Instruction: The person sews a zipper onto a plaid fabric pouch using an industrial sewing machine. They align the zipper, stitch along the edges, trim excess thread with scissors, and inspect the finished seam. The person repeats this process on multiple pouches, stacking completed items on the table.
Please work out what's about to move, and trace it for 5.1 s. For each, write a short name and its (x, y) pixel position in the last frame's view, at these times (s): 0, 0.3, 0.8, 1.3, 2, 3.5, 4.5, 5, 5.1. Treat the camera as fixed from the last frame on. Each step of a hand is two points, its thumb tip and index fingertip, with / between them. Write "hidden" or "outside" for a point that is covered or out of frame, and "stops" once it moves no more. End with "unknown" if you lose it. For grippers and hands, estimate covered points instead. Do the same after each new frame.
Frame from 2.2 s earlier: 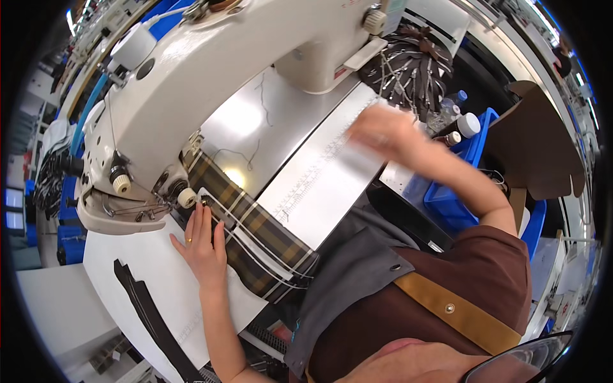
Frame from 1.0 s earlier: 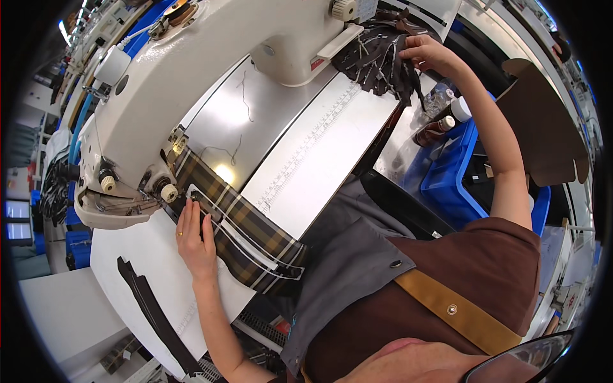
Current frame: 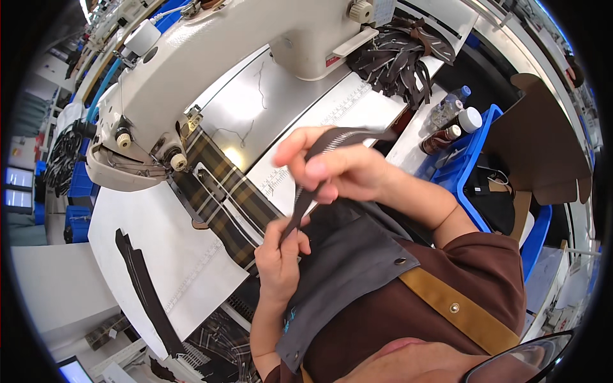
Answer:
plaid fabric pouch panel: (228, 199) (228, 199) (228, 199) (228, 199) (241, 203) (240, 200) (239, 193) stops
brown zipper with metal teeth: (321, 151) (292, 185) (298, 218) (273, 238) (261, 208) (243, 205) (249, 197) stops
dark brown fabric strip: hidden hidden hidden hidden hidden hidden (154, 305) (146, 294) (144, 296)
left hand: (296, 232)/(298, 217) (320, 249)/(315, 231) (320, 253)/(327, 231) (292, 267)/(293, 236) (215, 194)/(206, 179) (213, 196)/(207, 180) (143, 281)/(141, 279) (136, 279)/(138, 278) (136, 285)/(138, 284)
right hand: (310, 165)/(272, 158) (289, 140)/(275, 159) (268, 187)/(264, 187) (332, 165)/(301, 148) (250, 182)/(237, 178) (228, 175)/(214, 173) stops

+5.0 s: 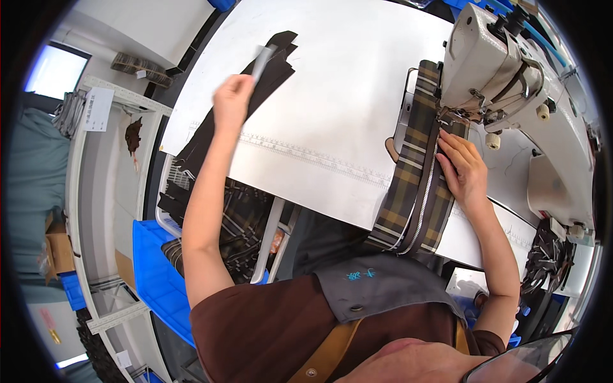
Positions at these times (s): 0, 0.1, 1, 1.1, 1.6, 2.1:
plaid fabric pouch panel: (420, 168) (420, 168) (428, 180) (436, 182) (436, 192) (437, 193)
dark brown fabric strip: (239, 98) (240, 98) (382, 185) (391, 185) (389, 190) (391, 181)
left hand: (252, 78)/(252, 79) (248, 82)/(250, 84) (379, 159)/(408, 148) (405, 145)/(426, 135) stops

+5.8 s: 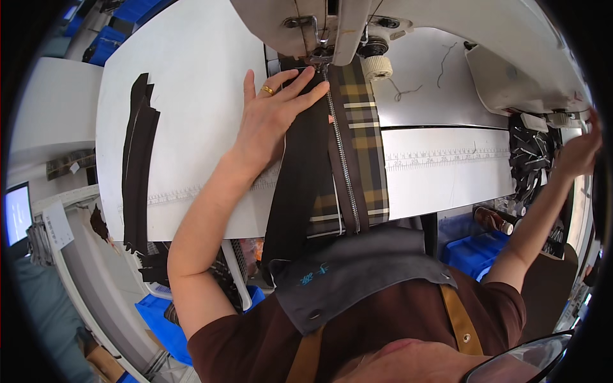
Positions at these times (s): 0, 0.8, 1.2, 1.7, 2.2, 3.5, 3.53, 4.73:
left hand: (309, 113)/(327, 84) (298, 115)/(328, 87) (289, 113)/(328, 86) (296, 113)/(328, 85) stops
right hand: (575, 124)/(572, 99) (373, 85)/(354, 67) (366, 69)/(368, 61) (364, 73)/(367, 68) (356, 72)/(355, 63) (367, 80)/(367, 77) (367, 81)/(367, 77) (390, 39)/(385, 53)

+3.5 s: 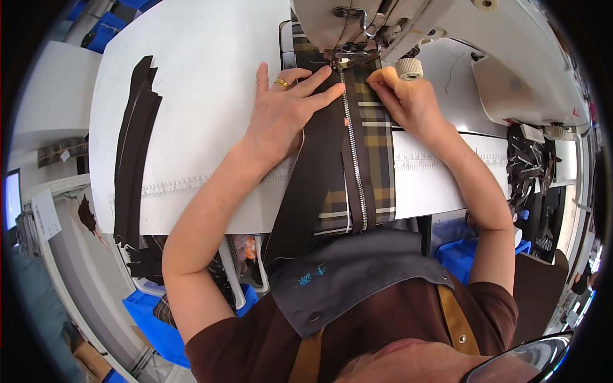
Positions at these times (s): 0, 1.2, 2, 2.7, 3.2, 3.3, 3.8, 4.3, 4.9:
plaid fabric pouch panel: (372, 138) (371, 143) (373, 142) (372, 139) (371, 147) (370, 150) (377, 151) (379, 147) (381, 159)
brown zipper with metal teeth: (352, 147) (350, 150) (352, 151) (351, 148) (355, 150) (354, 152) (362, 155) (363, 161) (364, 168)
dark brown fabric strip: (312, 163) (309, 161) (314, 163) (309, 162) (314, 161) (315, 163) (317, 166) (325, 168) (327, 172)
left hand: (306, 109)/(339, 87) (308, 111)/(338, 83) (317, 116)/(338, 87) (318, 111)/(336, 81) (324, 221)/(328, 196) (322, 221)/(330, 198) (308, 216)/(327, 198) (334, 222)/(339, 207) (321, 222)/(341, 204)
right hand: (377, 81)/(376, 78) (407, 42)/(398, 55) (371, 95)/(355, 79) (376, 92)/(364, 66) (378, 220)/(359, 210) (378, 225)/(360, 213) (382, 222)/(362, 212) (366, 230)/(354, 215) (379, 236)/(373, 232)

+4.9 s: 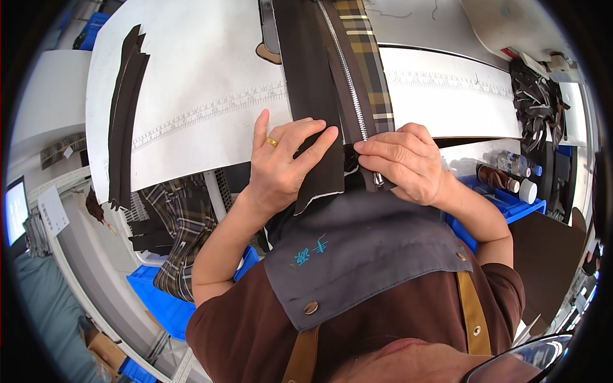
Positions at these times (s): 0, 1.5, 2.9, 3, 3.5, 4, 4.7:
plaid fabric pouch panel: (369, 77) (362, 62) (361, 57) (360, 56) (359, 51) (351, 41) (329, 54)
brown zipper with metal teeth: (351, 88) (336, 73) (335, 73) (336, 72) (334, 64) (328, 40) (320, 14)
dark brown fabric strip: (312, 96) (311, 90) (314, 86) (313, 86) (313, 78) (310, 60) (292, 7)
left hand: (310, 150)/(331, 129) (314, 158)/(328, 136) (316, 46)/(316, 18) (315, 45)/(315, 17) (312, 51)/(313, 25) (317, 50)/(315, 20) (315, 40)/(316, 18)
right hand: (378, 166)/(369, 156) (360, 157)/(346, 133) (366, 149)/(346, 130) (367, 147)/(345, 125) (358, 142)/(344, 110) (354, 107)/(338, 76) (340, 40)/(327, 23)

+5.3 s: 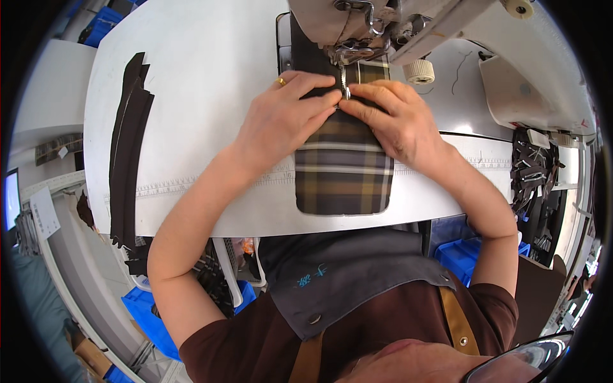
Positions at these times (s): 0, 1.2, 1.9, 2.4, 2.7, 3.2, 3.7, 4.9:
plaid fabric pouch panel: (343, 124) (341, 114) (340, 115) (329, 101) (341, 107) (340, 108) (343, 115) (340, 98)
dark brown fabric strip: (314, 63) (310, 51) (311, 55) (312, 53) (313, 53) (310, 48) (310, 53) (304, 43)
left hand: (327, 109)/(339, 94) (325, 87)/(329, 75) (324, 73)/(321, 65) (319, 70)/(323, 66) (323, 68)/(323, 65) (326, 79)/(327, 76) (312, 88)/(329, 79) (310, 74)/(327, 67)
right hand: (372, 118)/(348, 100) (360, 79)/(359, 65) (360, 99)/(360, 73) (336, 147)/(332, 136) (356, 157)/(353, 147) (353, 162)/(352, 152) (368, 101)/(350, 82) (372, 88)/(346, 70)

